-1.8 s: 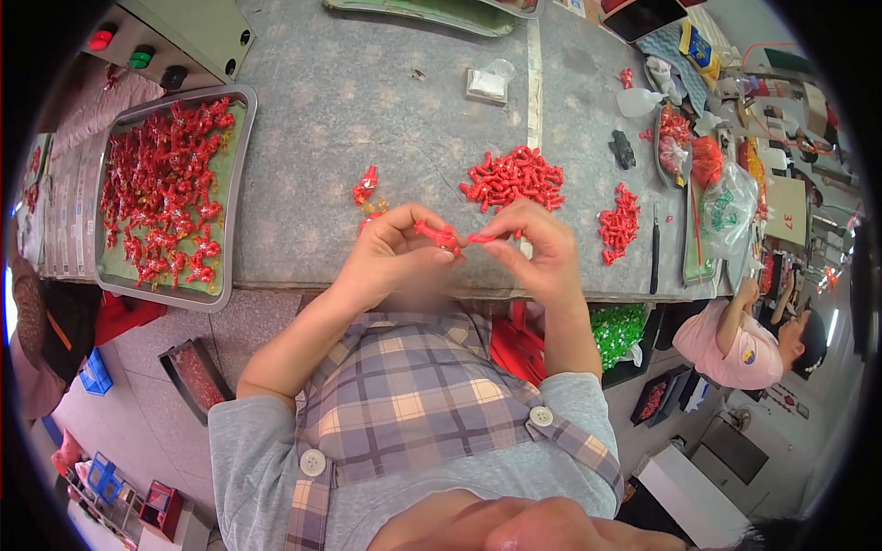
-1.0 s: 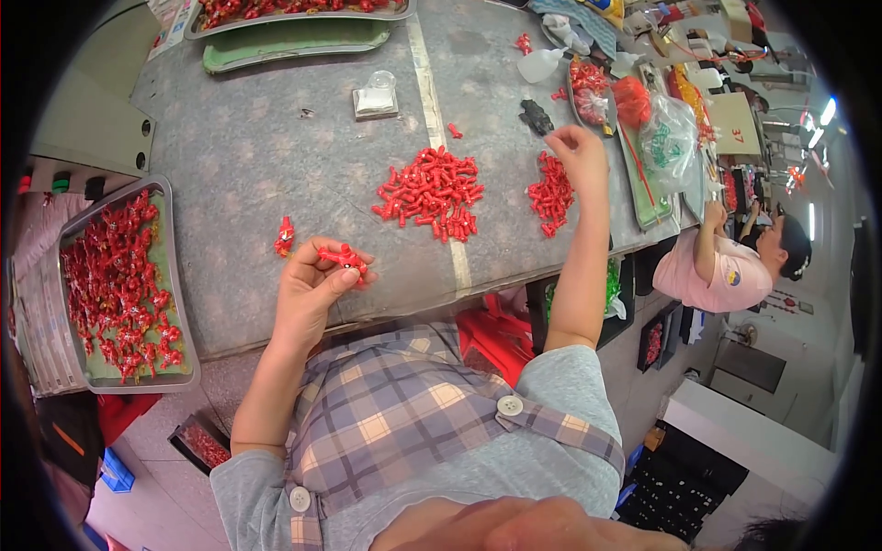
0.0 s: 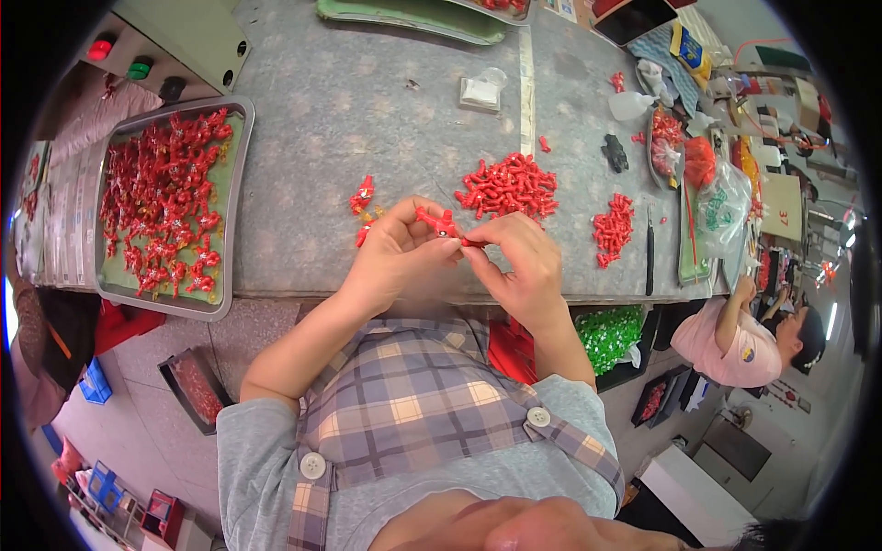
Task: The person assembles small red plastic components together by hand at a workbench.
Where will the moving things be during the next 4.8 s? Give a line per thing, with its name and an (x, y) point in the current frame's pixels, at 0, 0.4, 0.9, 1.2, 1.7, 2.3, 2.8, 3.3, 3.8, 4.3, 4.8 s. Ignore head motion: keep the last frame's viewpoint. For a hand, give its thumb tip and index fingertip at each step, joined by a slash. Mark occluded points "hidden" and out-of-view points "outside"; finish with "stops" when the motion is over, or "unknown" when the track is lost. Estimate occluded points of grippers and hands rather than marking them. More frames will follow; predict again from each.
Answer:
red plastic toy figure body: (440, 225) (434, 223) (428, 219) (426, 211) (426, 216) (429, 216) (429, 212) (424, 213) (419, 218) (428, 230) (433, 241)
small red plastic limb: (471, 242) (465, 250) (460, 247) (469, 205) (505, 78) (506, 77) (514, 80) (504, 83) (488, 168) (459, 234) (459, 247)
left hand: (451, 240)/(445, 215) (446, 239)/(440, 215) (445, 236)/(441, 217) (443, 224)/(438, 208) (441, 234)/(439, 215) (441, 234)/(441, 213) (436, 226)/(444, 209) (428, 221)/(434, 208) (424, 229)/(424, 211) (433, 245)/(430, 219) (436, 253)/(433, 230)
right hand: (467, 246)/(477, 236) (457, 258)/(466, 240) (458, 261)/(467, 237) (479, 215)/(482, 201) (508, 81)/(514, 77) (511, 80)/(513, 74) (518, 84)/(518, 77) (511, 89)/(515, 85) (503, 176)/(502, 161) (456, 241)/(463, 227) (454, 253)/(459, 237)

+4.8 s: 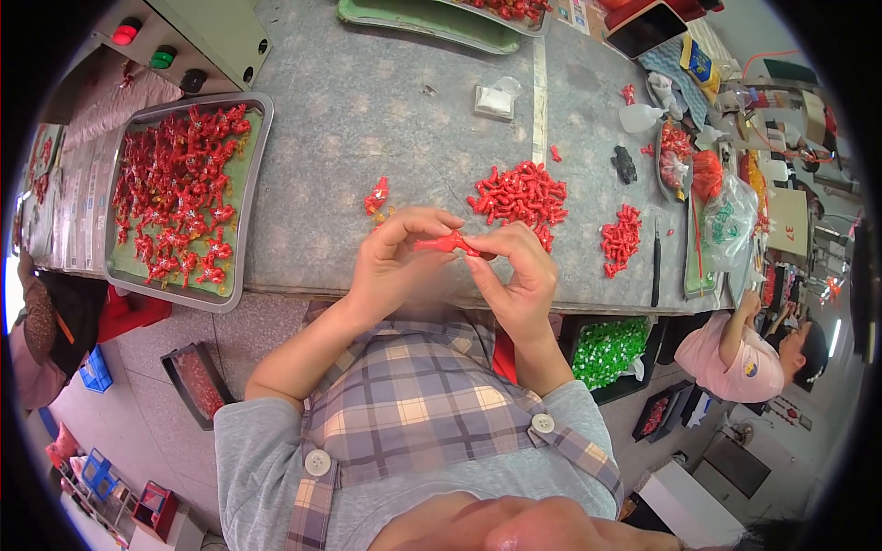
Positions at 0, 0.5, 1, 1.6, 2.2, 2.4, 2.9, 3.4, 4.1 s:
red plastic toy figure body: (446, 244) (452, 258) (452, 263) (454, 270) (455, 269) (455, 267) (449, 253) stops
right hand: (466, 256)/(472, 240) (464, 270)/(468, 249) (471, 269)/(474, 257) (471, 275)/(474, 265) (476, 278)/(477, 267) (475, 276)/(477, 265) (466, 260)/(468, 252) (461, 265)/(463, 255) (462, 282)/(483, 263)

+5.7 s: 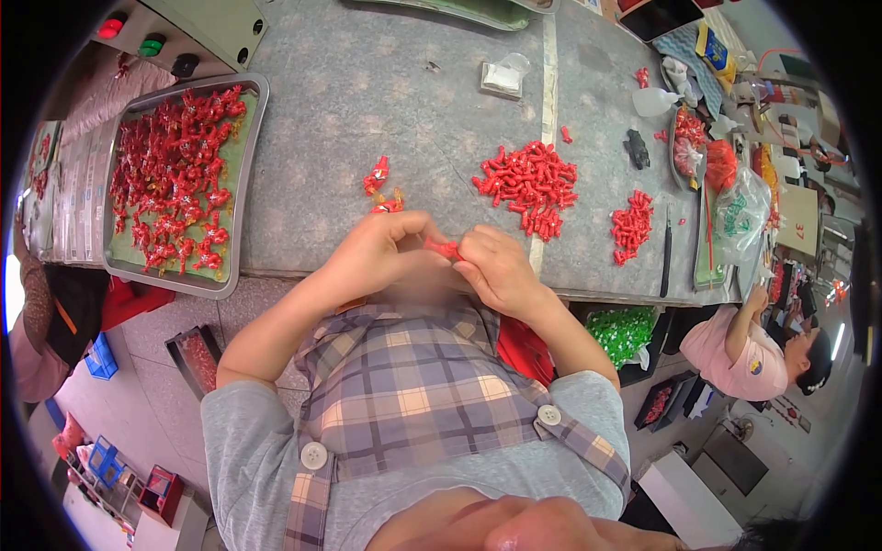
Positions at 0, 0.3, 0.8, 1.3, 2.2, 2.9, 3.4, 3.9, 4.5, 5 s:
red plastic toy figure body: (442, 249) (441, 247) (441, 246) (441, 247) (442, 246) (444, 246) (449, 241) (286, 172) hidden hidden
left hand: (439, 260)/(438, 248) (438, 256)/(437, 248) (438, 257)/(436, 249) (439, 256)/(438, 248) (440, 255)/(439, 247) (441, 255)/(439, 247) (445, 257)/(443, 243) (289, 187)/(284, 168) (104, 193)/(91, 194) (388, 171)/(364, 161)

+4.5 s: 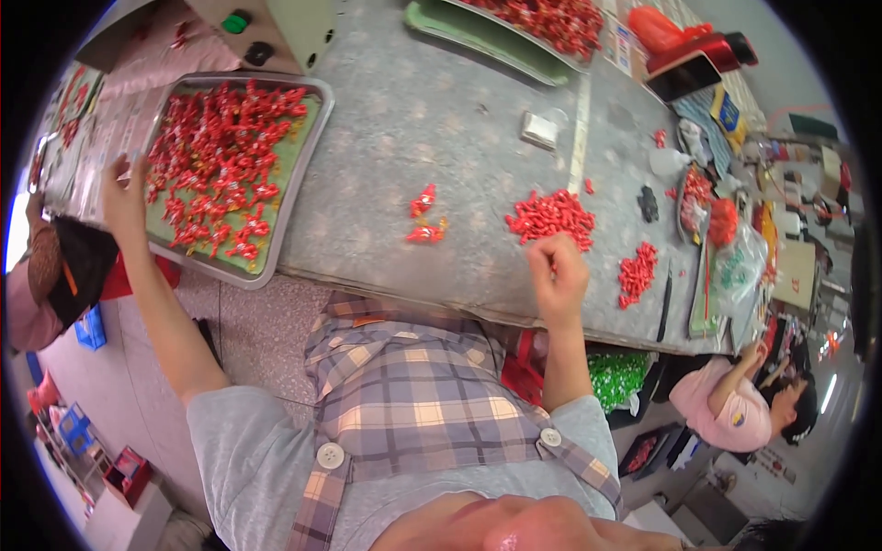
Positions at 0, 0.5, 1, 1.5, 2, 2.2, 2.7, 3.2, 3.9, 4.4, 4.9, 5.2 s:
red plastic toy figure body: (423, 200) (426, 192) (458, 212) (491, 252) (497, 241) (500, 228) (501, 246) (497, 247) (491, 251) (505, 265) (501, 273) (501, 280)
small red plastic limb: hidden hidden (508, 232) (515, 264) (517, 248) (569, 155) (564, 116) (569, 115) (529, 248) (522, 267) (517, 280) (514, 290)
left hand: (139, 158)/(125, 156) (430, 198)/(409, 185) (459, 202)/(464, 203) (502, 259)/(503, 258) (506, 245)/(509, 249) (504, 234)/(514, 234) (501, 248)/(513, 246) (497, 252)/(509, 245) (490, 255)/(500, 247) (498, 273)/(506, 259) (493, 283)/(503, 266) (488, 289)/(499, 271)
right hand: (518, 253)/(527, 252) (505, 220)/(515, 216) (508, 240)/(507, 224) (507, 269)/(522, 247) (515, 254)/(521, 241) (573, 162)/(573, 158) (568, 111)/(572, 109) (576, 114)/(579, 110) (537, 247)/(539, 239) (525, 271)/(530, 263) (519, 285)/(530, 276) (514, 296)/(526, 288)

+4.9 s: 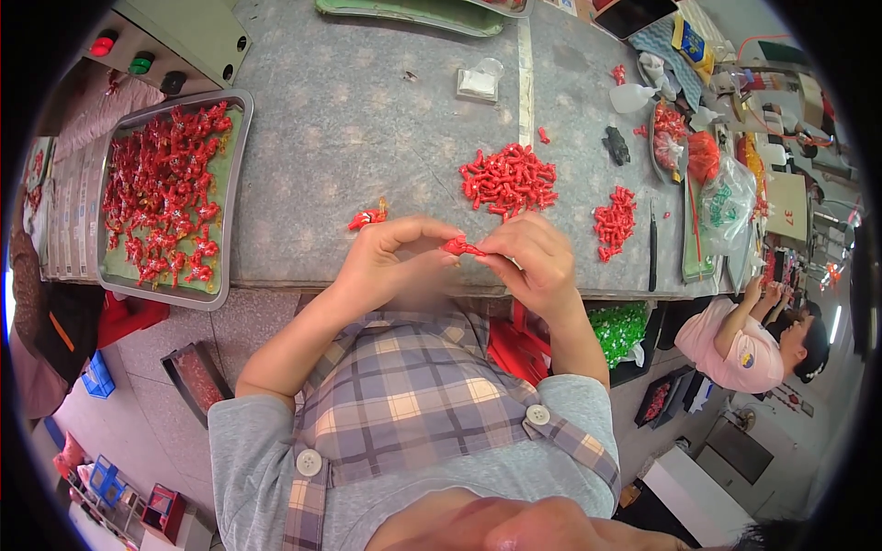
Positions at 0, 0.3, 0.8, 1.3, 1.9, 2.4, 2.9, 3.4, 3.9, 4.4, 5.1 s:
red plastic toy figure body: (453, 247) (454, 254) (455, 263) (449, 253) (441, 257) (438, 253) (438, 253) (438, 253) (437, 253) (438, 253) (442, 283)
small red plastic limb: (473, 251) (470, 262) (471, 269) (461, 260) (451, 265) (448, 261) (448, 260) (448, 260) (447, 260) (448, 259) hidden
left hand: (448, 259)/(456, 238) (444, 266)/(453, 244) (449, 276)/(453, 262) (443, 264)/(446, 252) (436, 269)/(433, 254) (435, 264)/(432, 257) (436, 263)/(432, 256) (434, 264)/(433, 257) (436, 265)/(433, 258) (435, 265)/(432, 258) (434, 294)/(437, 277)
right hand: (477, 256)/(485, 244) (473, 269)/(482, 258) (477, 278)/(486, 265) (463, 267)/(469, 261) (450, 268)/(460, 262) (446, 264)/(457, 261) (447, 264)/(458, 260) (447, 264)/(458, 260) (449, 265)/(458, 260) (447, 264)/(457, 260) (460, 287)/(469, 283)

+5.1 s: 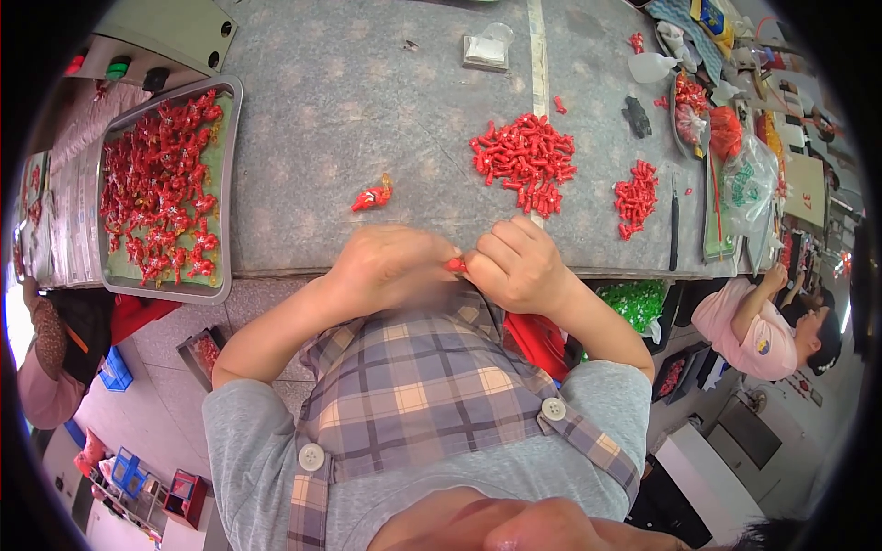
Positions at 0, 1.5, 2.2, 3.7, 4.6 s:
red plastic toy figure body: (453, 264) (452, 233) (462, 241) (476, 194) (444, 166)
small red plastic limb: hidden (457, 220) (473, 230) (486, 182) (444, 153)
small red plastic limb: hidden hidden hidden (548, 213) (481, 172)
left hand: (445, 276)/(448, 258) (452, 249)/(477, 220) (461, 255)/(483, 237) (481, 209)/(490, 191) (456, 182)/(464, 168)
right hand: (473, 268)/(483, 264) (536, 219)/(550, 225) (489, 228)/(488, 213) (565, 216)/(571, 208) (491, 181)/(490, 168)

